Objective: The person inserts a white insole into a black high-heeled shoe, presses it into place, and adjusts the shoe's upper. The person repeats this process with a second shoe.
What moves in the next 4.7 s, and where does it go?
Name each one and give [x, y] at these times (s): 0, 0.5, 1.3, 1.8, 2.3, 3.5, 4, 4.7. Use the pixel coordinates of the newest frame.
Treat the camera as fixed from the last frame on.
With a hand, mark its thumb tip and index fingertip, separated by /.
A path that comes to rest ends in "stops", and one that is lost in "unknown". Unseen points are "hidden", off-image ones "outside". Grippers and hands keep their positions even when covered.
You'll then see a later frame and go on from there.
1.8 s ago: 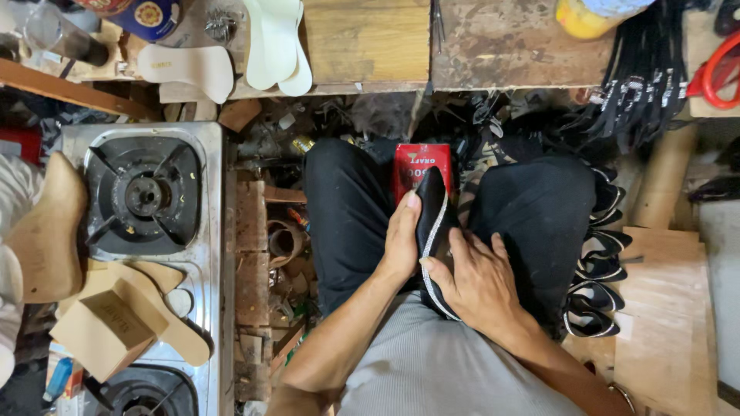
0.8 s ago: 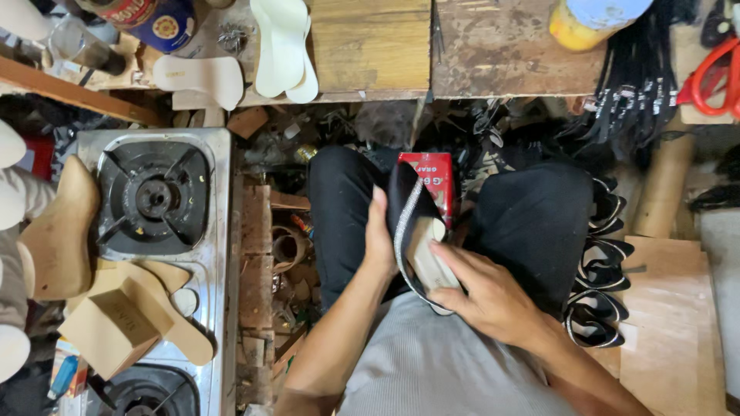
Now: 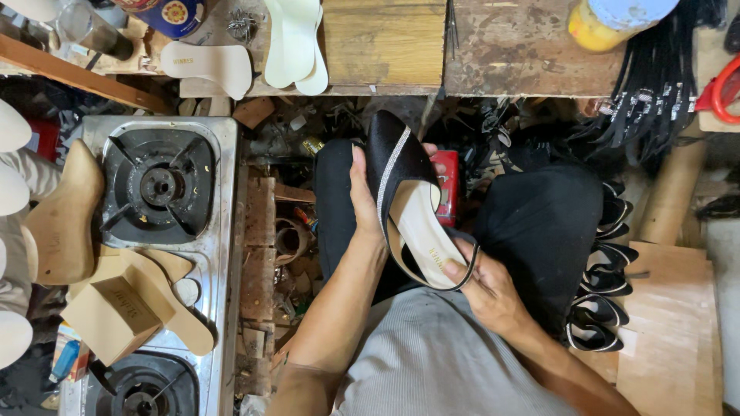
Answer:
black high-heeled shoe with rhinestone strap: [413, 201] [445, 197] [409, 206] [413, 198] [417, 198] [391, 188] [453, 141] outside
left hand: [351, 151]/[417, 142] [402, 142]/[380, 129] [345, 145]/[417, 139] [348, 140]/[408, 130] [356, 144]/[411, 133] [318, 134]/[369, 117] [441, 230]/[443, 184] [345, 16]/outside
right hand: [449, 267]/[441, 243] [500, 225]/[450, 232] [443, 275]/[443, 252] [424, 279]/[441, 223] [431, 267]/[441, 220] [464, 254]/[448, 222] [483, 220]/[471, 196] [440, 249]/[438, 224]

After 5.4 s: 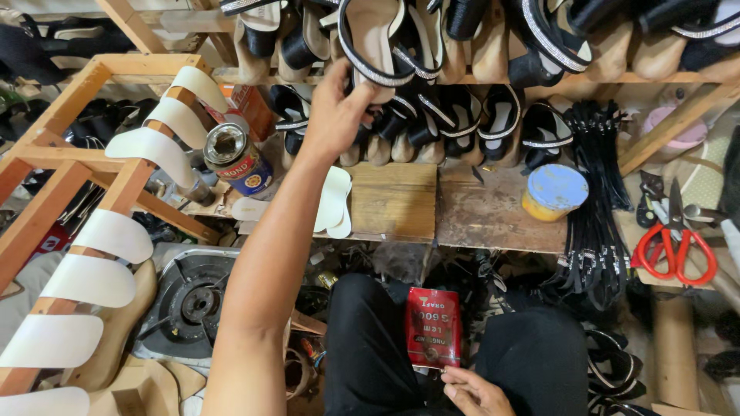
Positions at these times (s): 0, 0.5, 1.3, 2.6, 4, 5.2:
black high-heeled shoe with rhinestone strap: [372, 29] [359, 14] hidden hidden hidden hidden
black high-heeled shoe with rhinestone strap: hidden hidden hidden [437, 227] [476, 332] [416, 328]
white insole with gold logo: [153, 150] [153, 150] [153, 150] [153, 150] [153, 150] [437, 333]
left hand: [375, 79]/[370, 60] [369, 5]/outside [388, 247]/[386, 240] [426, 322]/[396, 268] [245, 237]/[212, 218] [418, 369]/[433, 351]
right hand: [440, 377]/[439, 356] [439, 377]/[437, 357] [444, 224]/[450, 191] [434, 293]/[472, 248] [519, 322]/[523, 307] [450, 343]/[458, 310]

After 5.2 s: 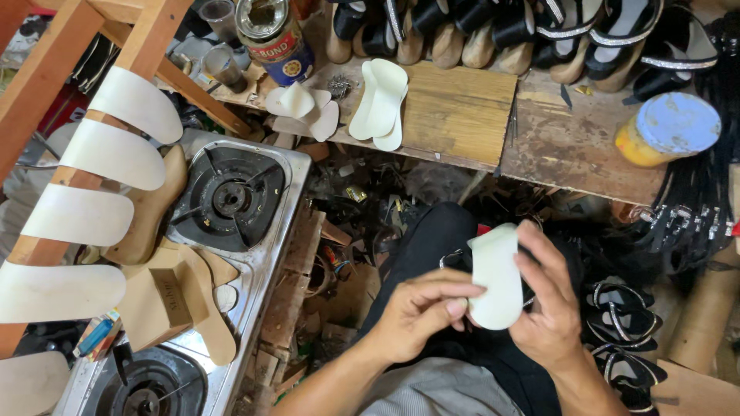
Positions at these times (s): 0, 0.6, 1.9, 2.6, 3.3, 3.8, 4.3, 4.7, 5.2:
black high-heeled shoe with rhinestone strap: [460, 263] [460, 263] [494, 288] [484, 282] [482, 280] [485, 280] stops
white insole with gold logo: [495, 277] [486, 328] [506, 277] [466, 276] [460, 278] [463, 277] [466, 287] stops
left hand: [456, 304]/[474, 290] [468, 295]/[476, 285] [440, 308]/[454, 300] [440, 301]/[437, 269] [432, 281]/[445, 264] [439, 279]/[447, 267] [435, 288]/[443, 274] stops
right hand: [496, 286]/[518, 255] [487, 330]/[486, 312] [527, 315]/[519, 301] [502, 303]/[490, 292] [501, 298]/[488, 289] [499, 301]/[487, 290] [487, 304]/[481, 292] [490, 294]/[481, 286] [491, 293]/[481, 285]

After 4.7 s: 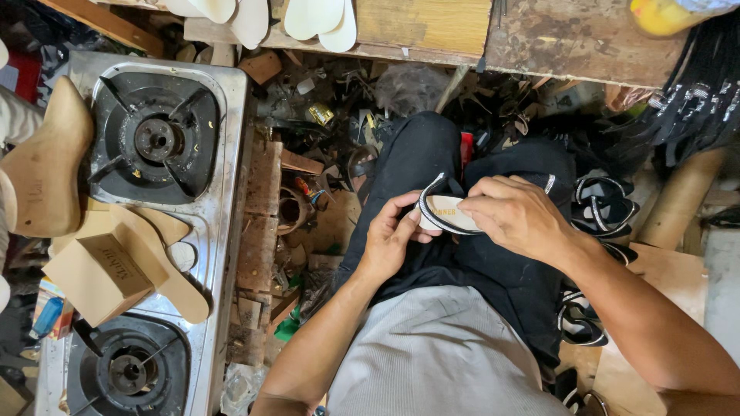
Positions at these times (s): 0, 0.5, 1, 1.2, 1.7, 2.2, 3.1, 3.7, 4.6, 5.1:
black high-heeled shoe with rhinestone strap: [474, 206] [473, 205] [473, 204] [473, 204] [473, 204] [474, 201] [449, 143] [430, 181] [440, 215] [440, 225]
white insole with gold logo: [451, 213] [451, 212] [452, 210] [452, 210] [450, 209] [454, 213] [458, 170] [443, 208] [450, 242] [447, 254]
left hand: [415, 211]/[422, 195] [415, 210]/[422, 195] [415, 209]/[423, 194] [415, 209]/[423, 194] [422, 201]/[430, 192] [450, 200]/[445, 187] [454, 219]/[434, 203] [444, 224]/[444, 192] [448, 249]/[449, 220] [441, 248]/[444, 231]
right hand: [476, 214]/[466, 206] [477, 212]/[466, 205] [477, 208]/[465, 201] [479, 208]/[465, 201] [478, 208]/[463, 200] [479, 210]/[464, 203] [470, 223]/[477, 192] [472, 243]/[465, 219] [508, 239]/[479, 220] [461, 248]/[470, 224]

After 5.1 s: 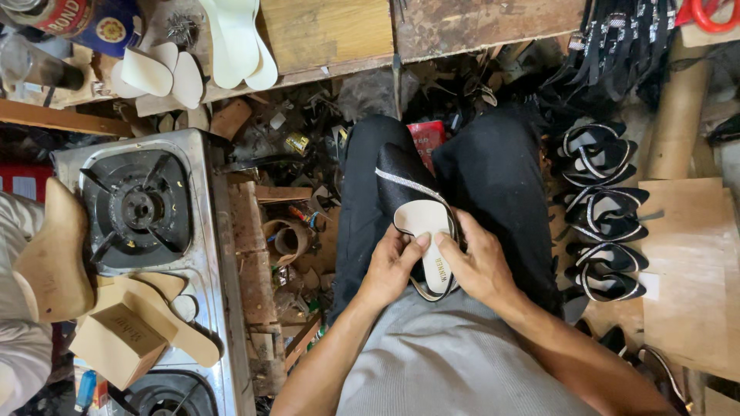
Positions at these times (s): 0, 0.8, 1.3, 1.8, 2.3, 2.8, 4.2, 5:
black high-heeled shoe with rhinestone strap: [416, 217] [423, 220] [424, 221] [426, 216] [423, 231] [402, 228] [395, 213] [397, 218]
white insole with gold logo: [430, 243] [437, 251] [439, 248] [441, 244] [437, 251] [410, 254] [418, 241] [422, 248]
left hand: [424, 239]/[425, 222] [427, 233]/[429, 223] [423, 217]/[421, 210] [418, 207]/[418, 197] [384, 194]/[396, 165] [350, 178]/[401, 167] [318, 171]/[375, 141] [315, 179]/[375, 145]
right hand: [438, 234]/[444, 209] [442, 226]/[446, 216] [445, 218]/[449, 205] [447, 207]/[453, 198] [436, 216]/[434, 211] [394, 273]/[402, 227] [439, 247]/[432, 225] [425, 236]/[417, 230]

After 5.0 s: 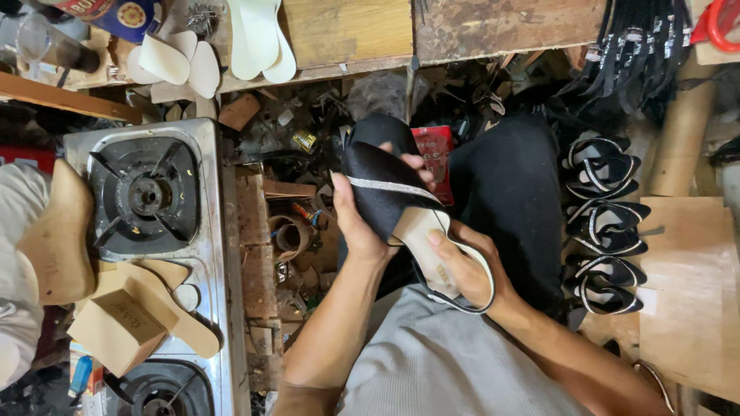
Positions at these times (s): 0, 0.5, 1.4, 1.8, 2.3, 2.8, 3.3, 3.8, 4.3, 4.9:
black high-heeled shoe with rhinestone strap: [407, 217] [413, 222] [401, 216] [389, 216] [399, 238] [438, 267] [439, 271] [442, 279] [447, 239] [445, 246]
white insole with gold logo: [430, 248] [434, 253] [424, 242] [419, 241] [437, 243] [459, 259] [462, 261] [458, 282] [449, 211] [442, 223]
left hand: [328, 174]/[389, 144] [334, 182]/[391, 152] [312, 177]/[365, 145] [298, 179]/[352, 145] [278, 180]/[348, 160] [440, 284]/[460, 216] [442, 283]/[463, 232] [439, 295]/[469, 248] [439, 239]/[431, 168] [421, 188]/[428, 165]
right hand: [433, 237]/[425, 231] [441, 235]/[429, 245] [451, 248]/[435, 241] [447, 251]/[438, 237] [486, 239]/[470, 219] [491, 231]/[482, 211] [484, 253]/[479, 220] [492, 259]/[484, 246] [496, 230]/[482, 181] [447, 222]/[455, 194]

